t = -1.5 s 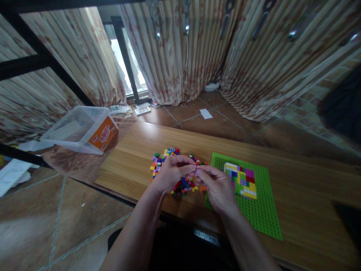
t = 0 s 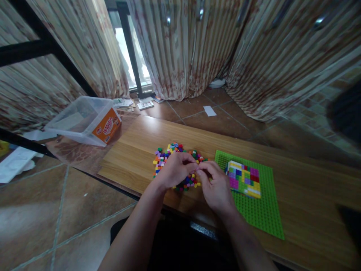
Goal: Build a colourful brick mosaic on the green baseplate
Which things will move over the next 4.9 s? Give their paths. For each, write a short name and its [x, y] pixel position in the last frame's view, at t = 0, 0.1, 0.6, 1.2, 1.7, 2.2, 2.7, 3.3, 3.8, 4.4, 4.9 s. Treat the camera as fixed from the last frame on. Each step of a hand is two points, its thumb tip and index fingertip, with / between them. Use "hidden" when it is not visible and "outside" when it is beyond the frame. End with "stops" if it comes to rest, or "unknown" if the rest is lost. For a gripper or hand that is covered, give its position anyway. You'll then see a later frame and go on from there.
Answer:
left hand: [198, 166]/[198, 170] [198, 164]/[197, 169] [186, 163]/[191, 167] [183, 157]/[187, 162] [185, 158]/[188, 163] [187, 161]/[190, 164] [196, 161]/[198, 165] [200, 164]/[201, 169] [194, 159]/[196, 161] [203, 161]/[199, 163] [200, 159]/[195, 160]
right hand: [199, 170]/[196, 170] [201, 169]/[198, 170] [206, 174]/[201, 173] [204, 172]/[198, 169] [204, 168]/[201, 161] [202, 170]/[200, 168] [200, 167]/[198, 163] [199, 165]/[199, 163] [200, 167]/[197, 167] [199, 163]/[198, 160] [201, 164]/[200, 161]

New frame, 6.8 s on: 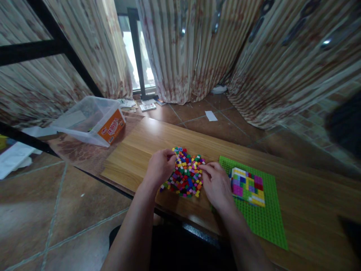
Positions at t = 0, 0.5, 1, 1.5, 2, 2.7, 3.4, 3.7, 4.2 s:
small green brick: hidden hidden hidden hidden hidden [204, 158] [246, 169] [246, 171] [213, 155]
left hand: [175, 158]/[178, 161] [177, 158]/[179, 161] [178, 158]/[181, 161] [182, 158]/[185, 158] [184, 157]/[187, 159] [185, 157]/[188, 159] [241, 175]/[241, 173] [250, 173]/[247, 177] [217, 154]/[213, 159]
right hand: [204, 171]/[198, 168] [199, 169]/[199, 167] [204, 169]/[199, 169] [200, 160]/[197, 155] [198, 157]/[193, 159] [207, 160]/[202, 158] [249, 172]/[245, 168] [249, 175]/[246, 171] [214, 173]/[207, 174]

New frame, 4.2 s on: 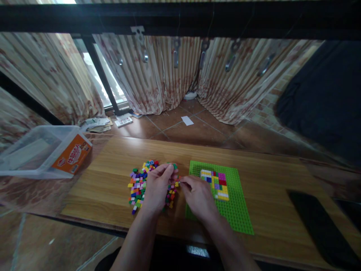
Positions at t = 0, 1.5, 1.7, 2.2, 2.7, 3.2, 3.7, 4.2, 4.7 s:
small green brick: [175, 166] [204, 172] [204, 171] [204, 172] hidden hidden hidden hidden hidden
small blue brick: hidden hidden hidden hidden hidden [162, 197] [162, 195] [202, 163] [210, 170]
left hand: [176, 166]/[177, 169] [201, 183]/[206, 173] [202, 184]/[207, 173] [204, 187]/[207, 174] [189, 178]/[193, 166] [145, 163]/[145, 158] [144, 163]/[145, 159] [170, 170]/[173, 167] [198, 187]/[203, 173]
right hand: [182, 182]/[176, 184] [205, 173]/[203, 171] [205, 173]/[203, 171] [204, 173]/[202, 171] [210, 169]/[209, 165] [167, 200]/[163, 195] [165, 197]/[160, 195] [205, 169]/[203, 159] [210, 173]/[208, 168]

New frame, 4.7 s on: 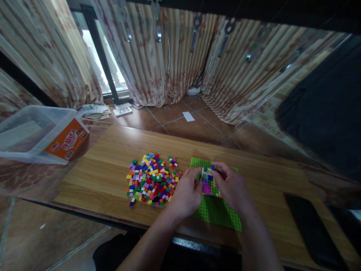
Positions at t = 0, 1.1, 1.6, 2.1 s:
small blue brick: [213, 167] [206, 170] stops
left hand: [199, 183]/[205, 170] [200, 186]/[208, 172] [189, 175]/[194, 164] [156, 158]/[157, 150]
right hand: [213, 171]/[210, 165] [208, 172]/[206, 168] [225, 167]/[222, 159] [188, 184]/[184, 182]

